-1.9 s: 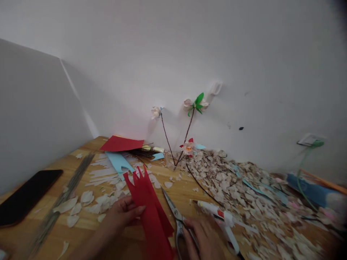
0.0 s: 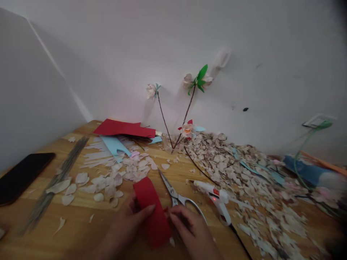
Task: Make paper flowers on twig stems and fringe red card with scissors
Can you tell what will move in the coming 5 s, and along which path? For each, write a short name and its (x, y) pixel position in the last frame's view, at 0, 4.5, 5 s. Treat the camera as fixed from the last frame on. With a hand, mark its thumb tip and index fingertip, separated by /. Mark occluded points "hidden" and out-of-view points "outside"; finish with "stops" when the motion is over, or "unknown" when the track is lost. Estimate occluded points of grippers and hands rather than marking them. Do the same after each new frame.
small red card rectangle: (152, 212) (131, 216) (131, 206)
notched red card offcut: hidden (149, 188) (157, 195)
left hand: (157, 205)/(152, 197) (135, 205)/(134, 163) (135, 193)/(134, 162)

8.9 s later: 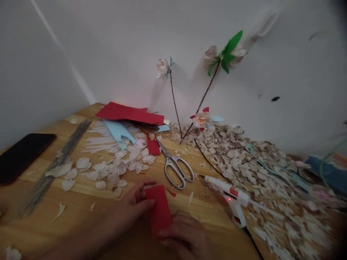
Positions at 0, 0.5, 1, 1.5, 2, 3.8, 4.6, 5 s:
small red card rectangle: (159, 209) (163, 202) (163, 206) (165, 206) (167, 214) (168, 214) (164, 207) (163, 209)
left hand: (159, 201)/(157, 183) (167, 215)/(170, 196) (170, 218)/(170, 211) (171, 234)/(172, 205) (173, 224)/(178, 214) (164, 205)/(166, 214) (170, 214)/(166, 204) (169, 217)/(166, 208)
right hand: (162, 241)/(157, 239) (172, 224)/(171, 226) (170, 224)/(175, 231) (167, 219)/(176, 228) (173, 216)/(176, 226) (167, 215)/(172, 205) (167, 209)/(169, 211) (169, 212)/(168, 213)

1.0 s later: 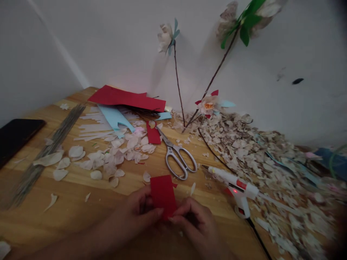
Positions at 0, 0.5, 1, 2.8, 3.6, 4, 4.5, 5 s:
small red card rectangle: (163, 197) (165, 198) (168, 206) (168, 207) (164, 199) (162, 201) stops
left hand: (171, 212)/(171, 203) (171, 228)/(172, 197) (174, 217)/(179, 206) (164, 197)/(166, 207) (170, 207)/(166, 195) (169, 209)/(166, 200) (165, 206)/(161, 193) (159, 186)/(164, 189)
right hand: (171, 216)/(176, 222) (168, 211)/(176, 219) (174, 208)/(177, 218) (168, 208)/(172, 197) (167, 201)/(170, 202) (169, 204)/(168, 205) (176, 203)/(171, 204) (180, 213)/(166, 200)

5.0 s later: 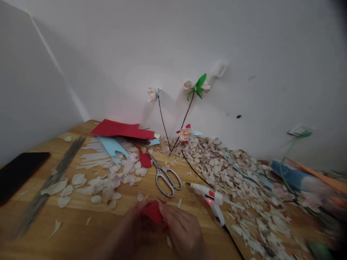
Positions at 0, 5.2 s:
small red card rectangle: (153, 212) (137, 186)
left hand: (152, 200)/(156, 205) (137, 191)/(132, 187)

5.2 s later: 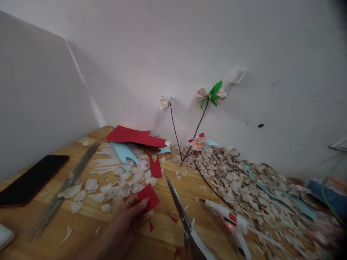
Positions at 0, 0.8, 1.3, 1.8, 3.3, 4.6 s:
silver scissors with white handles: hidden hidden (203, 219) hidden (182, 239) (182, 240)
small red card rectangle: (147, 198) (149, 211) (153, 218) (147, 211) (150, 217) (150, 217)
left hand: (147, 203)/(142, 198) (162, 216)/(152, 203) (163, 215)/(162, 214) (159, 209)/(158, 212) (161, 225)/(163, 225) (160, 224)/(162, 231)

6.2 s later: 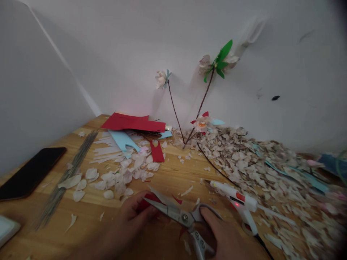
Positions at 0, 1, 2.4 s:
left hand: (164, 206)/(165, 212) (162, 207)/(166, 204) (164, 207)/(164, 209)
right hand: (203, 247)/(195, 223) (208, 246)/(199, 231) (204, 241)/(199, 230)

